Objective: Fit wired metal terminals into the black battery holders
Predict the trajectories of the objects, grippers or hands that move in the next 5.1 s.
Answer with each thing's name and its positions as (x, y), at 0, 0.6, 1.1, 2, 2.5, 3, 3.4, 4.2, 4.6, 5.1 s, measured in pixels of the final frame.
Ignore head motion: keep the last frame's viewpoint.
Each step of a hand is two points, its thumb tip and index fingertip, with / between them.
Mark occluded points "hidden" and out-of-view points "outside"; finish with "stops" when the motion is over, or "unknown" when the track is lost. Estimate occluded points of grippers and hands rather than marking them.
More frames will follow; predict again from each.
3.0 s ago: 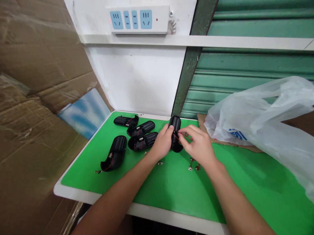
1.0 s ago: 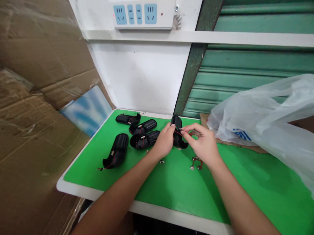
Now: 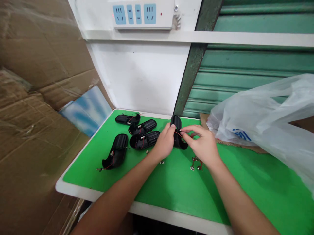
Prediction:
left hand: (173, 125)/(179, 127) (174, 125)/(179, 128) (178, 128)/(182, 130) (178, 128)/(182, 124) (179, 129)/(183, 125) (176, 126)/(180, 129) (177, 127)/(182, 130) (177, 126)/(181, 128) (176, 126)/(181, 129) (181, 131)/(179, 125)

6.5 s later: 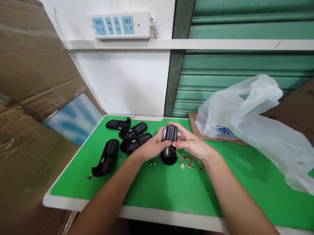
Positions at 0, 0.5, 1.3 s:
right hand: (174, 145)/(167, 124) (174, 147)/(167, 125) (174, 134)/(168, 124)

